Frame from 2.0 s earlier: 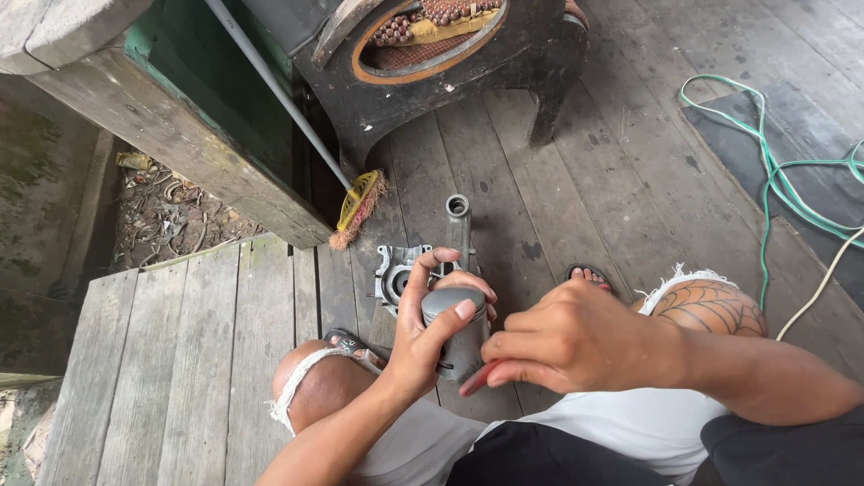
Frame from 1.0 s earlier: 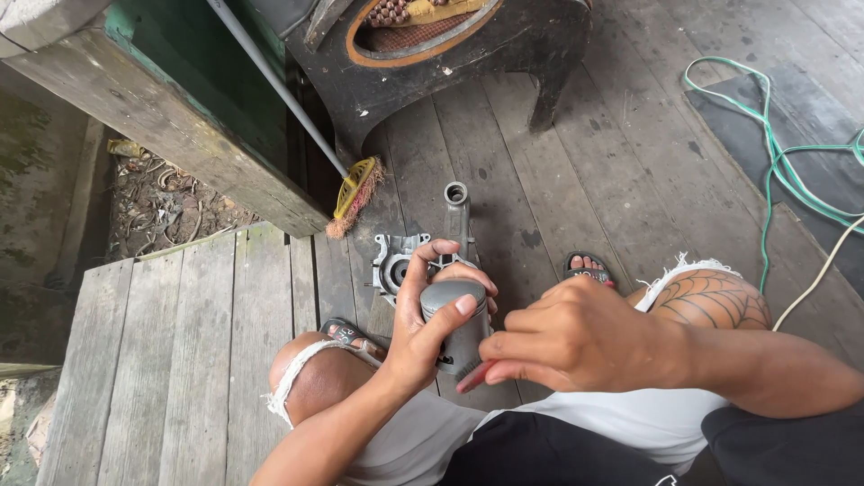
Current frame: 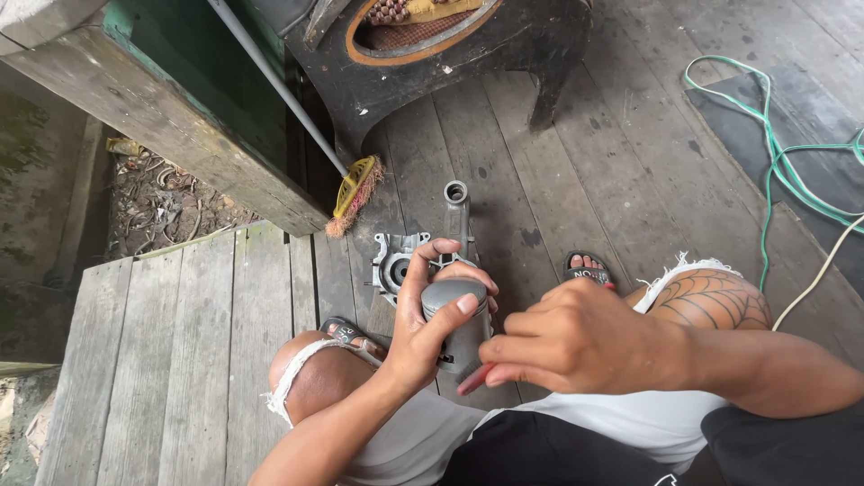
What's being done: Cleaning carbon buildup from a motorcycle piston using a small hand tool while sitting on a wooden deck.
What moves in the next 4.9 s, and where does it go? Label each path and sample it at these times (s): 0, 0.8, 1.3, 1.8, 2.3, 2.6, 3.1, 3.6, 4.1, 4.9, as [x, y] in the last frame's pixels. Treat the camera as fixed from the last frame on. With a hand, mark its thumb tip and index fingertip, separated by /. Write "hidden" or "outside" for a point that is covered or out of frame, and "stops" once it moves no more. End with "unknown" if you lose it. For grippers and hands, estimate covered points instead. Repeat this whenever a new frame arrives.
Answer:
small red wire brush: [483, 373] [487, 345] [490, 335] [493, 339] [494, 332] [493, 329] [488, 354] [486, 359] [486, 366] [490, 339]
right hand: [488, 376]/[498, 359] [495, 349]/[494, 335] [493, 344]/[488, 326] [500, 345]/[494, 330] [499, 341]/[486, 329] [499, 336]/[486, 324] [490, 359]/[499, 340] [491, 364]/[501, 345] [491, 371]/[500, 352] [496, 347]/[496, 322]

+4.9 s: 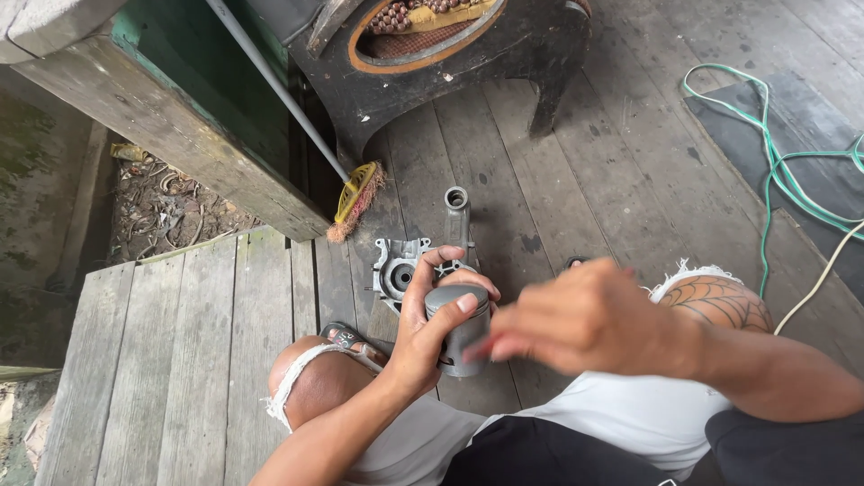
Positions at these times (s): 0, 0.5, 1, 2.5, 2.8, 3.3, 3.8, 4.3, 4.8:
gray metal piston: [459, 329] [462, 329] [459, 329] [465, 328] [463, 332] [458, 330] [439, 331] [450, 337] [444, 331]
small red wire brush: [489, 346] [490, 339] [491, 336] [502, 317] [495, 339] [492, 344] [498, 310] [484, 328] [492, 310]
left hand: [472, 299]/[462, 260] [473, 300]/[463, 259] [472, 300]/[462, 258] [474, 299]/[466, 261] [479, 305]/[468, 264] [472, 301]/[459, 261] [445, 308]/[438, 253] [460, 310]/[455, 260] [450, 301]/[444, 255]
right hand: [495, 353]/[495, 329] [496, 347]/[496, 324] [495, 345]/[490, 318] [507, 322]/[513, 302] [499, 347]/[508, 330] [495, 350]/[502, 331] [506, 317]/[508, 299] [488, 337]/[489, 312] [498, 316]/[498, 298]

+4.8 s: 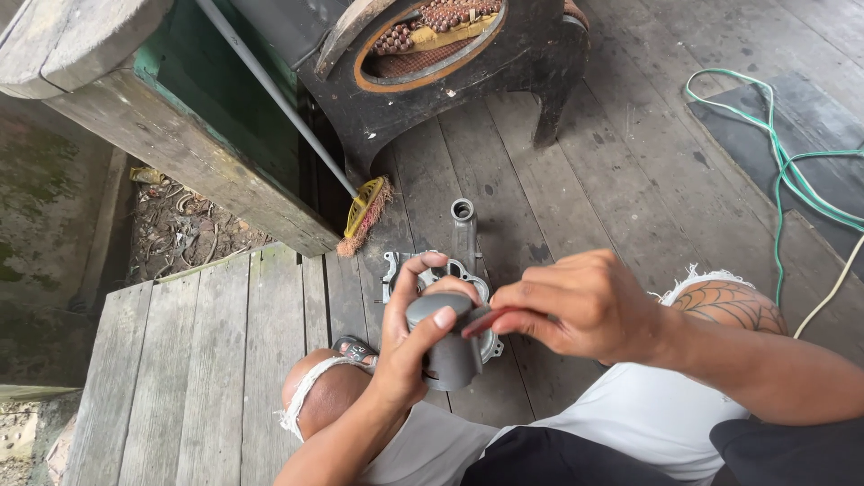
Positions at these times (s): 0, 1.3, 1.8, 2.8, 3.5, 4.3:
gray metal piston: [444, 340] [478, 355] [486, 362] [495, 361] [504, 361] [501, 367]
small red wire brush: [490, 319] [512, 375] [514, 385] [513, 378] [520, 332] [522, 351]
left hand: [448, 311]/[443, 266] [518, 384]/[468, 317] [519, 387]/[472, 326] [532, 380]/[498, 328] [533, 358]/[508, 320] [532, 371]/[503, 323]
right hand: [496, 324]/[495, 306] [513, 381]/[517, 363] [521, 391]/[519, 369] [517, 383]/[523, 361] [524, 339]/[530, 324] [525, 357]/[526, 347]

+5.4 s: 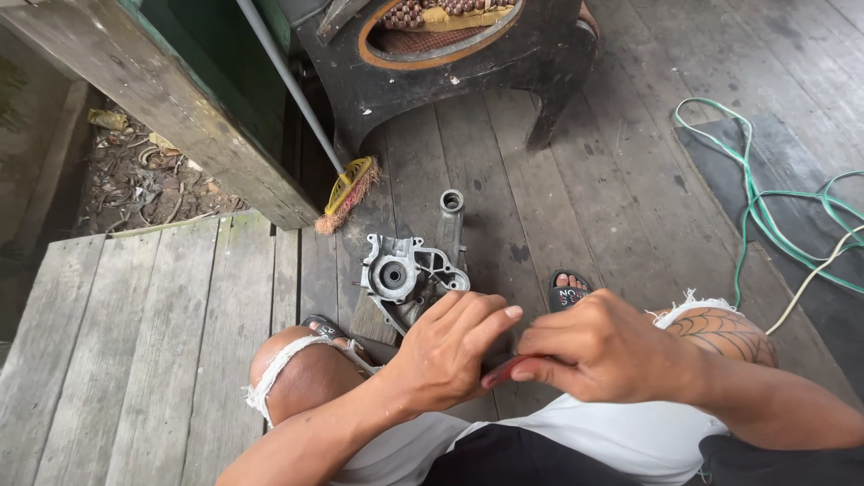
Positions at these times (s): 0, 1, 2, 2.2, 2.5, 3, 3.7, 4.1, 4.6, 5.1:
small red wire brush: [510, 366] [522, 331] [530, 315] [528, 344] [530, 315] [532, 317] [530, 377] [529, 372] [530, 377] [545, 348]
left hand: [519, 354]/[512, 310] [526, 349]/[491, 312] [530, 368]/[484, 294] [529, 368]/[485, 293] [530, 373]/[486, 294] [532, 372]/[494, 291] [533, 391]/[507, 320] [531, 383]/[502, 314] [535, 383]/[499, 315] [539, 385]/[517, 330]
right hand: [515, 370]/[535, 363] [527, 336]/[546, 334] [535, 316]/[566, 318] [536, 347]/[558, 340] [537, 315]/[573, 317] [536, 318]/[578, 317] [536, 387]/[562, 365] [531, 387]/[564, 361] [535, 387]/[566, 360] [542, 365]/[574, 336]

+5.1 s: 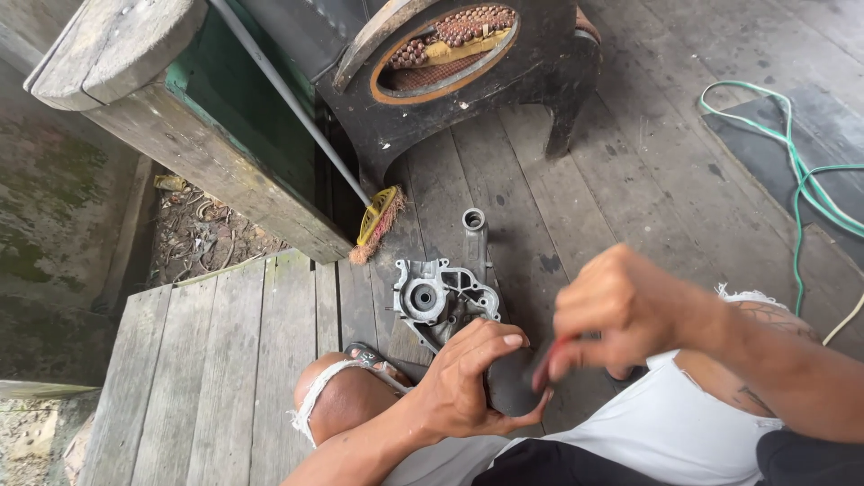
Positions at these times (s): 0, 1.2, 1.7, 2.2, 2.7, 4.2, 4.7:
small red wire brush: [552, 356] [558, 361] [554, 382] [550, 385] [547, 365] [551, 390] [547, 393]
left hand: [551, 393]/[516, 340] [556, 391]/[527, 342] [551, 403]/[533, 338] [547, 408]/[526, 337] [549, 393]/[515, 337] [549, 415]/[518, 345] [549, 424]/[517, 347]
right hand: [549, 373]/[581, 342] [550, 385]/[592, 343] [548, 409]/[588, 361] [545, 412]/[576, 367] [543, 379]/[578, 350] [543, 413]/[580, 372] [542, 418]/[574, 376]

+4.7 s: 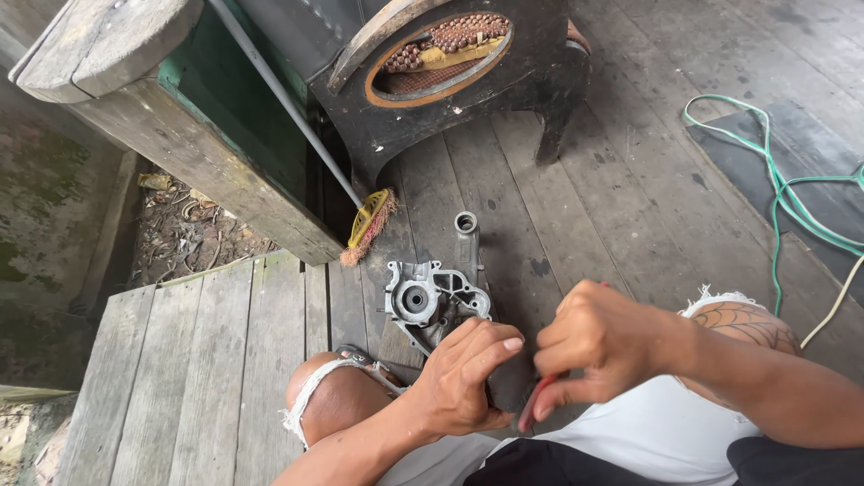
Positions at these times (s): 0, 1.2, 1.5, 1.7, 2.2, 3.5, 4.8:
gray metal piston: [510, 379] [508, 377] [511, 377] [509, 373] [512, 372] [505, 361] [503, 360]
small red wire brush: [540, 392] [537, 384] [539, 387] [542, 366] [548, 347] [530, 362] [512, 384]
left hand: [543, 420]/[512, 344] [535, 405]/[509, 340] [538, 412]/[512, 341] [542, 395]/[508, 338] [549, 377]/[513, 334] [541, 374]/[491, 318] [534, 388]/[494, 310]
right hand: [535, 415]/[566, 375] [531, 408]/[564, 367] [532, 411]/[568, 369] [537, 387]/[572, 354] [539, 360]/[589, 330] [527, 379]/[569, 348] [513, 402]/[549, 365]

